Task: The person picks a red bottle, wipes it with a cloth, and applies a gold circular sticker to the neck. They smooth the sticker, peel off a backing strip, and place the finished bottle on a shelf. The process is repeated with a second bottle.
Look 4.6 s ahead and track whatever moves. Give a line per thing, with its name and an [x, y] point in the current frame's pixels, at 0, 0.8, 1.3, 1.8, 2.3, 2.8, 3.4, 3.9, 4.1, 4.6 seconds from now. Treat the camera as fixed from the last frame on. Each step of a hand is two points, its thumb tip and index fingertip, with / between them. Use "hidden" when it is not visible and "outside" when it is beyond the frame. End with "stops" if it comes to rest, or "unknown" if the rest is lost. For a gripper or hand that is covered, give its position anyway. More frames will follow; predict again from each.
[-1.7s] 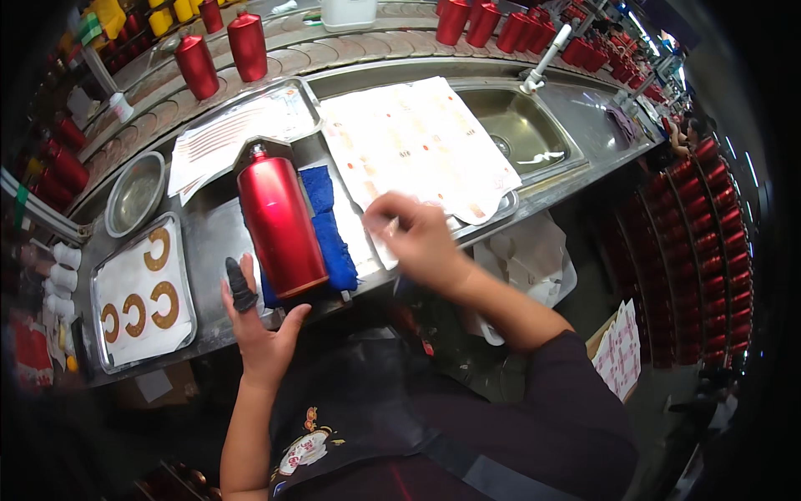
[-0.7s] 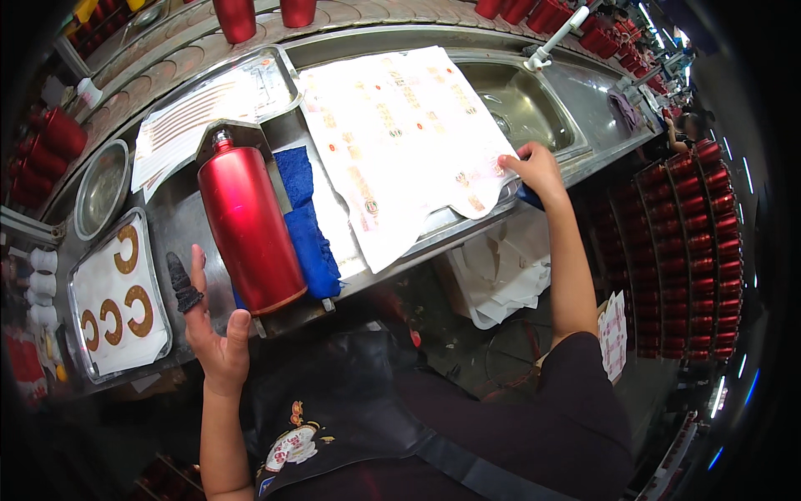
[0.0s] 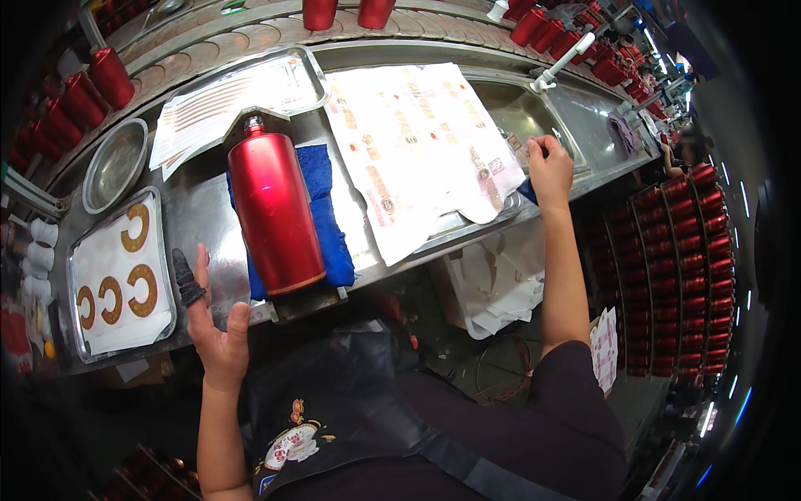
clear label decal with gold lettering: [516, 147] [525, 149] [527, 109] [450, 136] [417, 204] [280, 213] stops
blue squeegee: [527, 190] [537, 160] [539, 145] [538, 161] [501, 224] hidden hidden hidden hidden hidden
left hand: [240, 305]/[198, 256] [217, 275]/[181, 238] [239, 238]/[204, 195] [384, 114]/[394, 93] [372, 262]/[359, 211] [254, 257]/[231, 220] [271, 260]/[234, 197] [287, 259]/[271, 201] [285, 264]/[262, 202] [293, 270]/[260, 199]
right hand: [531, 140]/[533, 142] [524, 140]/[529, 146] [540, 99]/[539, 100] [499, 62]/[487, 63] [445, 142]/[440, 152] [268, 143]/[274, 148] [315, 251]/[296, 187] [298, 239]/[280, 174] [293, 239]/[280, 172] [280, 224]/[264, 156]

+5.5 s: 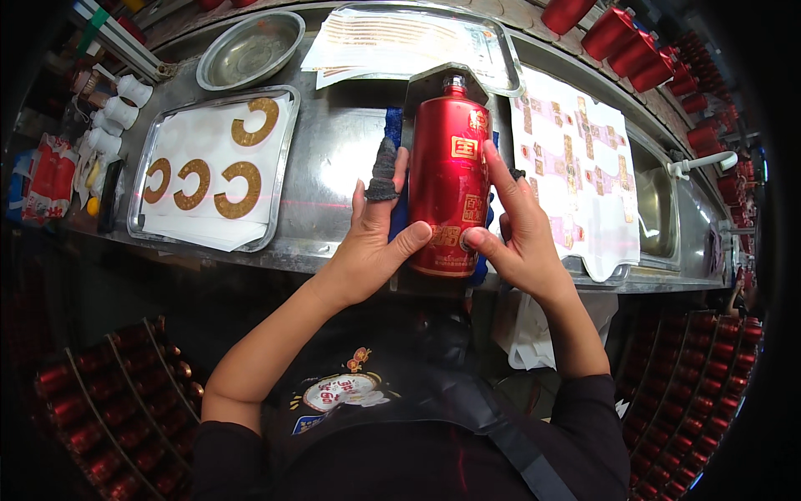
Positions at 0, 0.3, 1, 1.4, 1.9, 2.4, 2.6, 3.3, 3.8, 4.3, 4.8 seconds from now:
clear label decal with gold lettering: [471, 188] [468, 189] [464, 183] [464, 188] [462, 187] stops
left hand: [427, 225]/[403, 154] [420, 223]/[397, 154] [449, 239]/[461, 173] [442, 220]/[425, 130] [422, 223]/[392, 154] [438, 221]/[405, 147] [440, 225]/[402, 145] [443, 240]/[438, 155] [448, 236]/[452, 153] [448, 233]/[445, 146] [434, 237]/[439, 158]
right hand: [466, 232]/[486, 145] [456, 238]/[468, 153] [459, 218]/[467, 136] [461, 216]/[474, 133] [451, 224]/[467, 127] [472, 230]/[496, 148] [462, 237]/[484, 152] [459, 219]/[473, 139] [455, 217]/[470, 131] [460, 209]/[477, 125] [466, 232]/[476, 159]

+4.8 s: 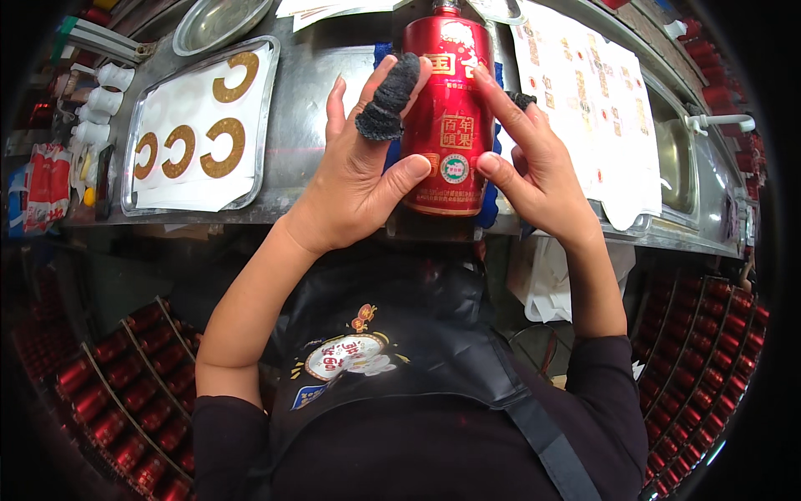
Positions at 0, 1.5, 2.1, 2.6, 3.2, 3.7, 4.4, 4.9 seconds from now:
blue squeegee: hidden hidden hidden hidden [469, 76] [494, 76] [457, 64] [429, 242]
left hand: [433, 173]/[431, 82] [444, 177]/[432, 80] [451, 179]/[446, 89] [452, 178]/[436, 79] [449, 199]/[397, 92] [453, 203]/[398, 93] [410, 139]/[364, 84] [366, 174]/[342, 109]
right hand: [470, 168]/[476, 85] [472, 160]/[481, 78] [473, 142]/[483, 59] [511, 102]/[512, 48] [470, 62]/[466, 25] [473, 41]/[485, 7] [481, 74]/[480, 60] [451, 222]/[435, 216]

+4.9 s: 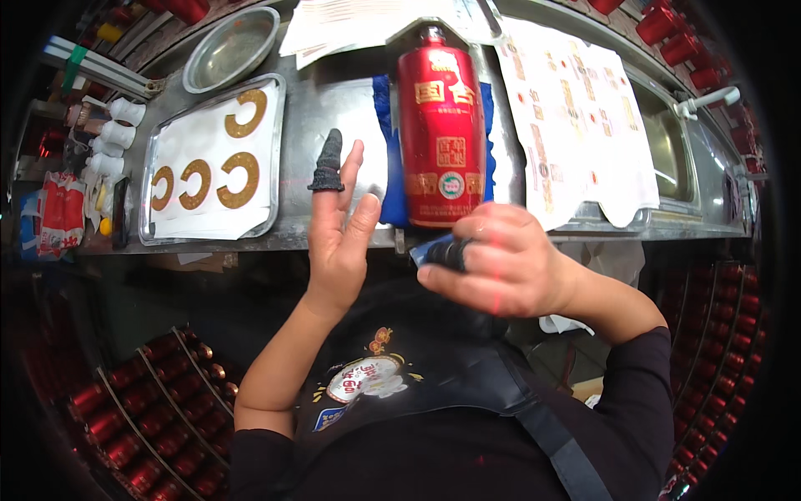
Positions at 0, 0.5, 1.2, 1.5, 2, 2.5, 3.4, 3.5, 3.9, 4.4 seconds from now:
clear label decal with gold lettering: [449, 133] [443, 133] [419, 133] [466, 133] [471, 133] [454, 169] [464, 143] [459, 136] [458, 152] [447, 139]
blue squeegee: [434, 254] [495, 205] [508, 200] [508, 198] [522, 201] [461, 148] [475, 215] [478, 233] [425, 82] [476, 34]
left hand: [373, 198]/[347, 140] [448, 228]/[414, 133] [445, 227]/[387, 126] [452, 218]/[408, 126] [474, 248]/[454, 190] [439, 221]/[402, 168] [450, 224]/[416, 142] [448, 225]/[409, 145] [443, 227]/[392, 143] [437, 230]/[395, 145]
right hand: [454, 236]/[438, 229] [496, 190]/[504, 186] [506, 178]/[517, 184] [495, 186]/[510, 182] [516, 192]/[531, 185] [456, 147]/[460, 125] [483, 223]/[489, 208] [478, 233]/[481, 220] [437, 103]/[448, 92] [454, 56]/[468, 42]

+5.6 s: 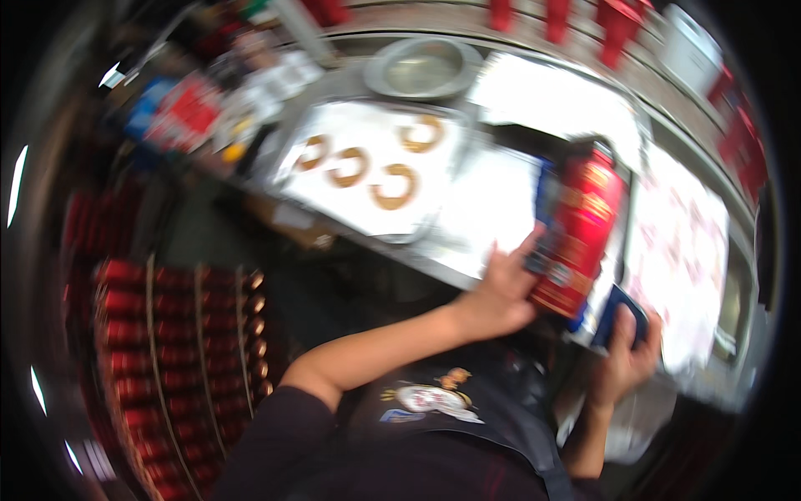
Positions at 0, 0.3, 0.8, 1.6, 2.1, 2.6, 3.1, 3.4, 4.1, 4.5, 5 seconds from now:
red metal bottle: [578, 229] [584, 235] [581, 236] [517, 252] [237, 429] [299, 466] [294, 461] stops
clear label decal with gold lettering: [579, 238] [594, 234] [582, 243] [535, 257] hidden hidden hidden hidden hidden hidden hidden
blue squeegee: [619, 319] [618, 300] [646, 274] hidden hidden hidden hidden hidden hidden [490, 314] [537, 333]
left hand: [530, 301]/[554, 262] [549, 295]/[560, 258] [547, 209]/[536, 212] [467, 155]/[460, 143] [238, 429]/[234, 437] [291, 472]/[293, 474] [289, 466]/[290, 468] [284, 457]/[281, 461] [282, 393]/[274, 396] [278, 360]/[268, 361] [272, 312]/[257, 309]
right hand: [621, 303]/[622, 300] [635, 279]/[632, 279] [657, 265]/[663, 248] [527, 342]/[559, 240] [465, 258]/[451, 246] [430, 266]/[434, 252] [425, 270]/[432, 258] [451, 267]/[460, 257] [455, 256]/[457, 258] [469, 302]/[468, 302] [514, 320]/[517, 315]

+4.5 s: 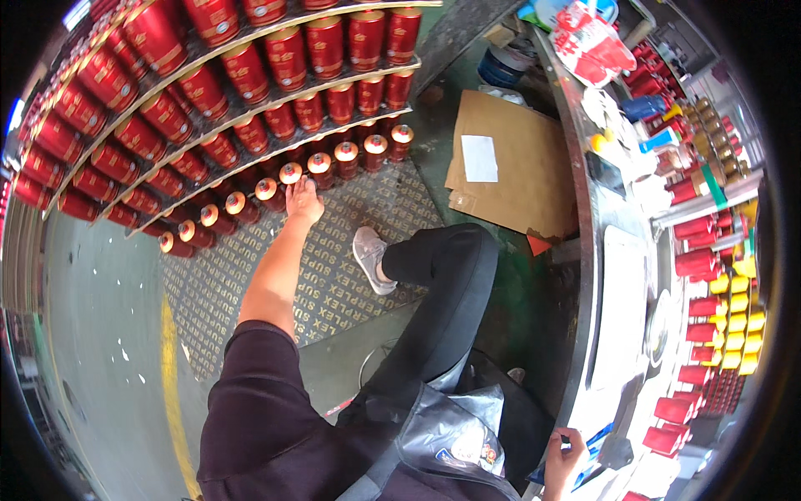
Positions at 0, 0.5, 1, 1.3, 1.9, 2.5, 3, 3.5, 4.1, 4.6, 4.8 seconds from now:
blue squeegee: [559, 451] [555, 478] [549, 493] [561, 493] outside [556, 495] hidden hidden hidden [578, 488] [569, 461]
red metal bottle: hidden hidden hidden [709, 373] [688, 364] [670, 387] [636, 436] [618, 432] stops
gold C-shaped sticker: [626, 342] [626, 342] [626, 342] [626, 342] [626, 342] [626, 342] [626, 342] [626, 342] [616, 266] [632, 262] [638, 330]
left hand: [320, 198]/[310, 182] [401, 190]/[393, 165] [520, 226]/[507, 213] [661, 346]/[654, 336] [690, 368]/[702, 339] [699, 342]/[687, 353] [632, 442]/[647, 410] [628, 363]/[632, 335] [614, 256]/[621, 229] [639, 254]/[643, 241] [650, 319]/[652, 301]
right hand: [558, 434]/[557, 433] [558, 464]/[558, 462] [572, 468]/[555, 469] [569, 492]/[575, 479] [551, 500]/[555, 494] [562, 494]/[570, 484] [601, 437]/[628, 433] [589, 440]/[616, 422] [595, 443]/[607, 427] [590, 463]/[590, 462] [591, 432]/[591, 417]

